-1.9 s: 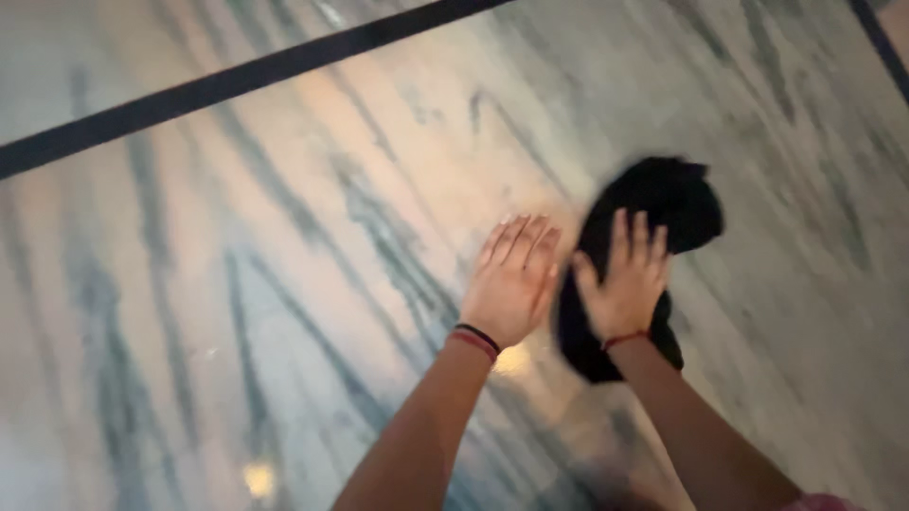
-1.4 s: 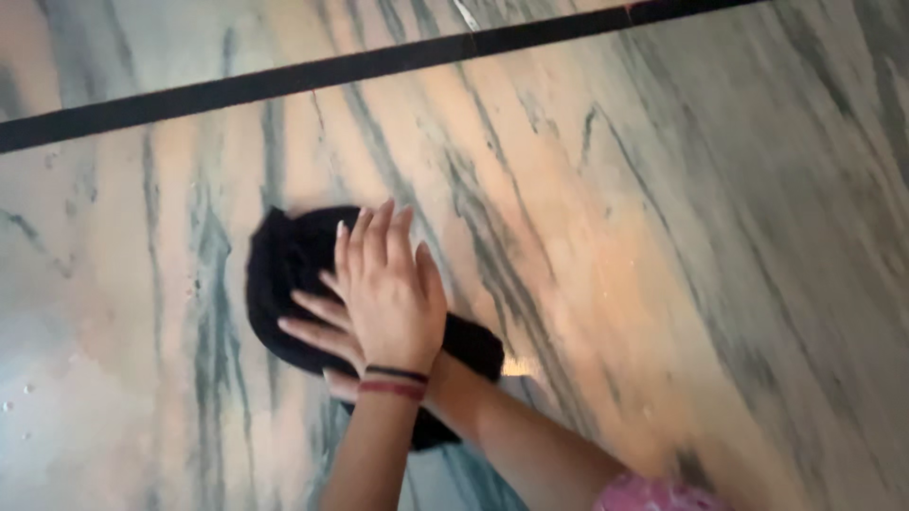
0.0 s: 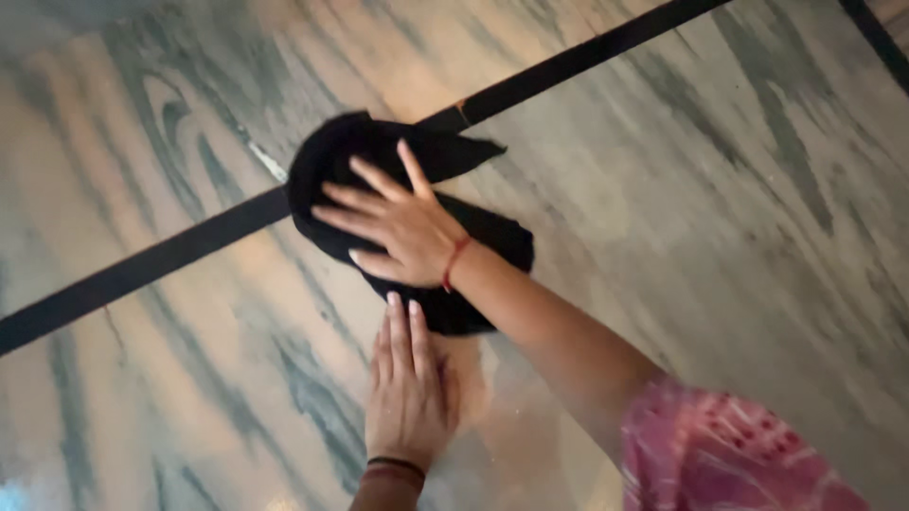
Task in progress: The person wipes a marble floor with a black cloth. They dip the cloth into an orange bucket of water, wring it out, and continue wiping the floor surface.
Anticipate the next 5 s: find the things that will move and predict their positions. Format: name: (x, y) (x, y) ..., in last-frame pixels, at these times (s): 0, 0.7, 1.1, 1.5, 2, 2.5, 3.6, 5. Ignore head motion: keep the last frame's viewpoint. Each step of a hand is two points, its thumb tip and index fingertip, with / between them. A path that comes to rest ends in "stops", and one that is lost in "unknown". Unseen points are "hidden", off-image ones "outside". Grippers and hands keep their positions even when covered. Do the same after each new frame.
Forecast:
black cloth: (405, 213) (775, 230) (553, 335) (534, 251) (754, 121) (692, 209) outside (755, 454)
left hand: (446, 364)/(408, 305) (452, 361)/(429, 304) (456, 359)/(433, 303) (503, 331)/(481, 276) (642, 264)/(595, 211) (642, 261)/(598, 207) (643, 265)/(607, 211) (640, 264)/(607, 214)
right hand: (361, 252)/(324, 202) (748, 192)/(793, 160) (501, 343)/(511, 272) (494, 253)/(492, 187) (729, 98)/(770, 46) (640, 224)/(650, 157) outside (683, 430)/(750, 380)

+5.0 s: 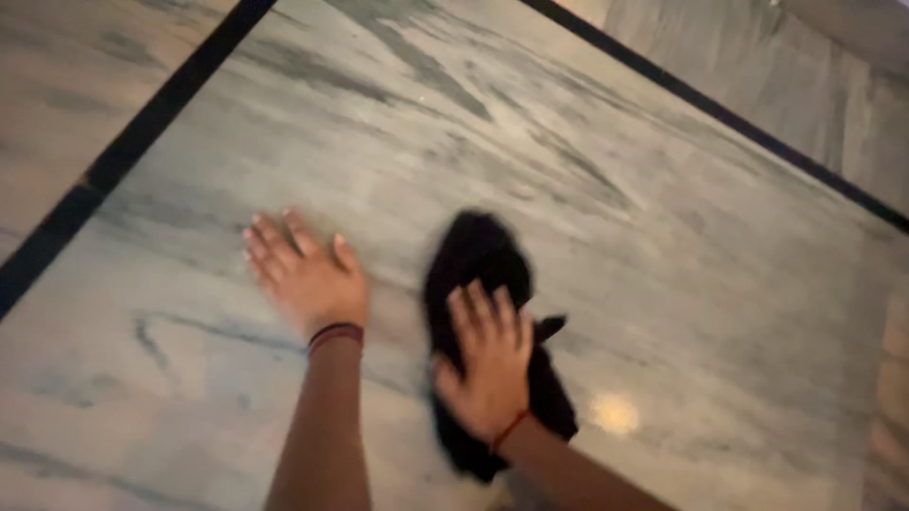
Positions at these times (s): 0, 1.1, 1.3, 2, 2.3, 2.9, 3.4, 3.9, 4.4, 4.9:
black cloth: (490, 338) (346, 278) (266, 254) outside (408, 375) outside (512, 482) (723, 463) outside (744, 314)
left hand: (337, 236)/(283, 209) outside outside outside outside outside outside outside outside/(548, 470) (577, 469)/(580, 426)
right hand: (439, 352)/(459, 283) (279, 268)/(326, 212) (192, 257)/(222, 191) outside (366, 400)/(363, 342) outside outside/(516, 463) (681, 485)/(714, 440) outside (702, 303)/(724, 264)

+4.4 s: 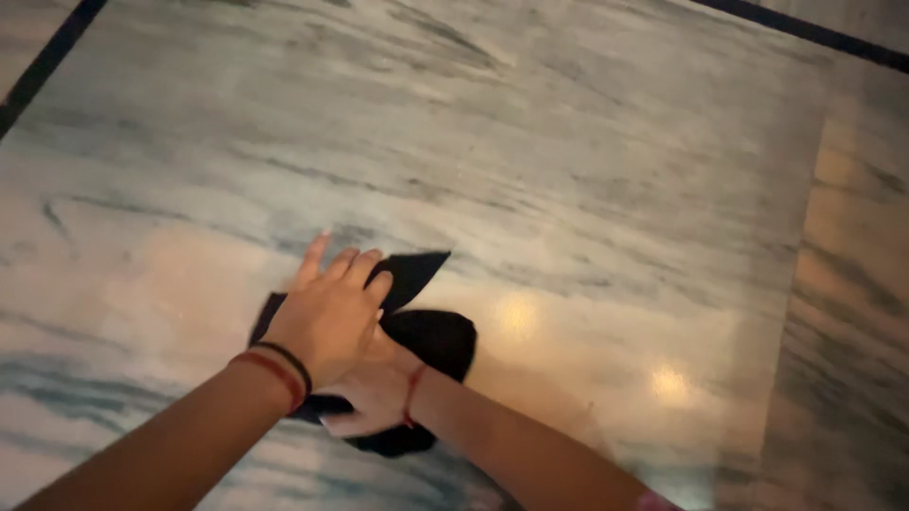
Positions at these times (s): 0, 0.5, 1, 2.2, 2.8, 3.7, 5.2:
black cloth: (386, 343) (634, 134) (679, 322) (802, 324) (808, 200) (460, 91) (272, 444)
left hand: (377, 313)/(388, 272) (422, 273)/(429, 239) (431, 309)/(449, 282) (461, 300)/(490, 268) (543, 251)/(532, 166) (525, 235)/(523, 165) (347, 393)/(362, 331)
right hand: (332, 414)/(292, 364) (589, 134)/(602, 86) (627, 295)/(679, 261) (755, 304)/(809, 301) (738, 167)/(816, 169) (445, 151)/(430, 94) outside/(217, 492)

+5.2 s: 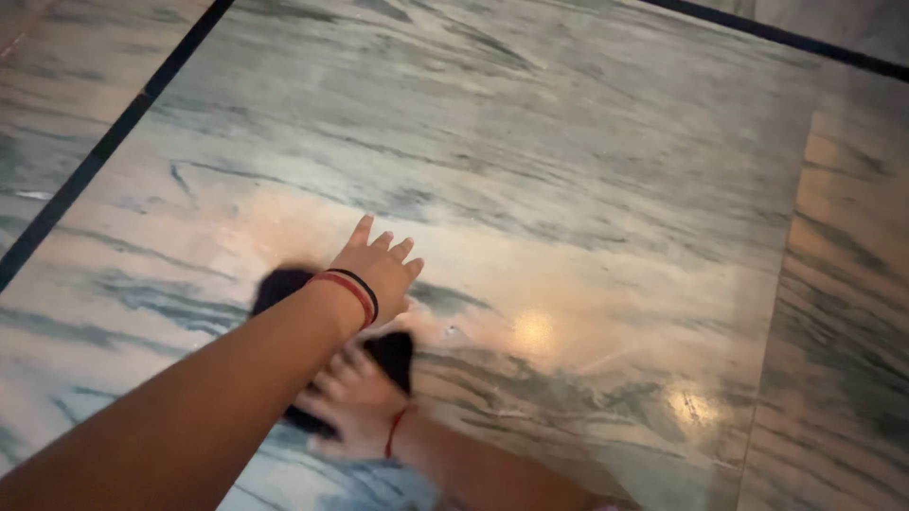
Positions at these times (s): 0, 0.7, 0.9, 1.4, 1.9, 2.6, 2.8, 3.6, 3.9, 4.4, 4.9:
black cloth: (341, 352) (553, 117) (688, 142) (773, 374) (612, 278) outside outside outside outside outside outside
left hand: (407, 306)/(418, 261) (459, 214)/(454, 174) (533, 212)/(530, 167) (752, 293)/(761, 248) (738, 335)/(770, 293) outside outside outside outside outside outside
right hand: (320, 440)/(297, 384) (535, 146)/(555, 114) (660, 163)/(695, 138) (692, 379)/(763, 371) (561, 324)/(576, 276) outside outside outside outside outside outside

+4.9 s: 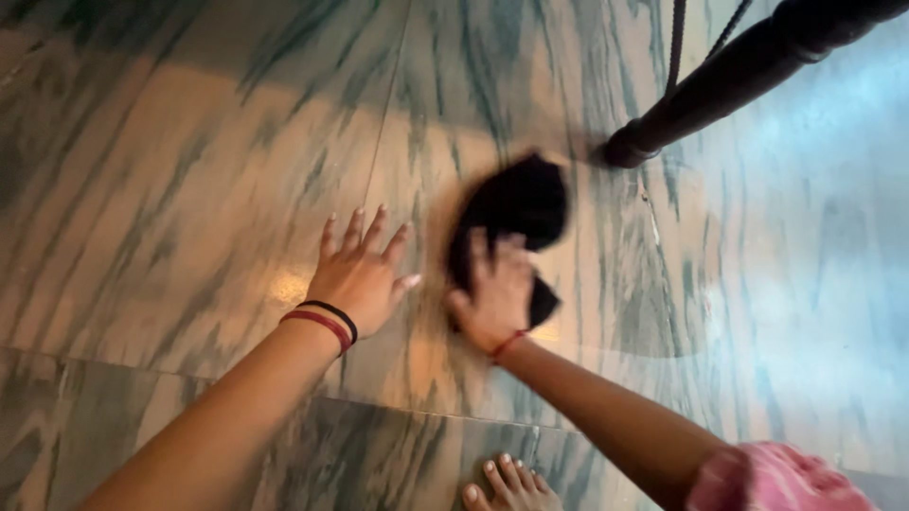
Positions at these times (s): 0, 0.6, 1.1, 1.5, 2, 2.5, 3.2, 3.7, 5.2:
black cloth: (507, 238) (435, 227) (343, 139) (130, 287) (254, 201) (18, 360) (64, 270) outside (92, 499)
left hand: (411, 278)/(404, 222) (474, 229)/(456, 182) (358, 111)/(340, 84) (142, 267)/(86, 252) (279, 179)/(241, 139) (20, 342)/outside (57, 235)/outside outside (111, 439)/(24, 469)
right hand: (454, 296)/(482, 233) (422, 321)/(434, 260) (306, 210)/(317, 153) (192, 369)/(150, 318) (269, 294)/(259, 237) (109, 430)/(34, 393) (63, 364)/(50, 307) outside outside/(149, 490)

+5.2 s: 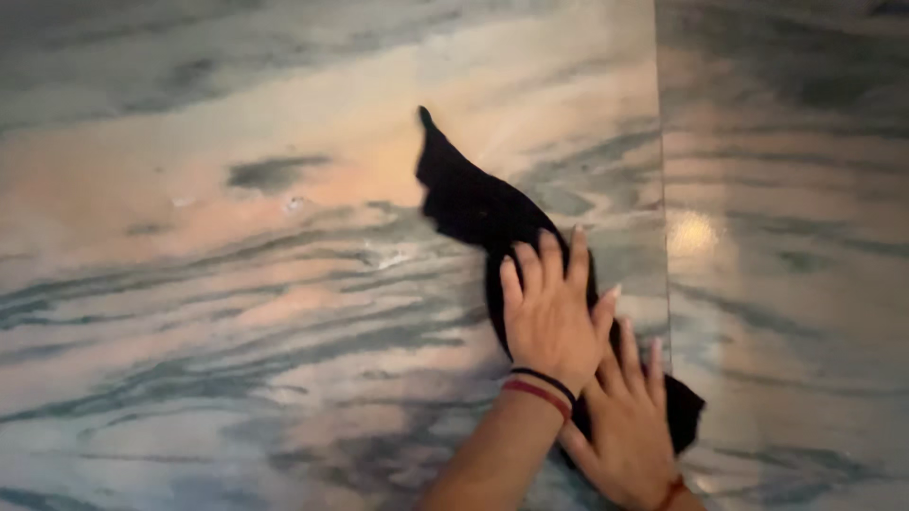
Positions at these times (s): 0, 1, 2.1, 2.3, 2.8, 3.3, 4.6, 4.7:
black cloth: (547, 284) (280, 215) (130, 451) (119, 451) (471, 409) (241, 476) (300, 460) (310, 444)
left hand: (606, 285)/(564, 220) (248, 173)/(200, 127) outside/(169, 486) outside/(182, 486) (455, 488)/(455, 416) outside/(222, 455) outside/(270, 430) (316, 505)/(288, 417)
right hand: (547, 416)/(566, 335) (316, 291)/(294, 221) (71, 477)/(72, 409) (68, 477)/(55, 419) (517, 343)/(550, 296) (254, 446)/(267, 385) (290, 459)/(306, 397) (308, 425)/(320, 364)

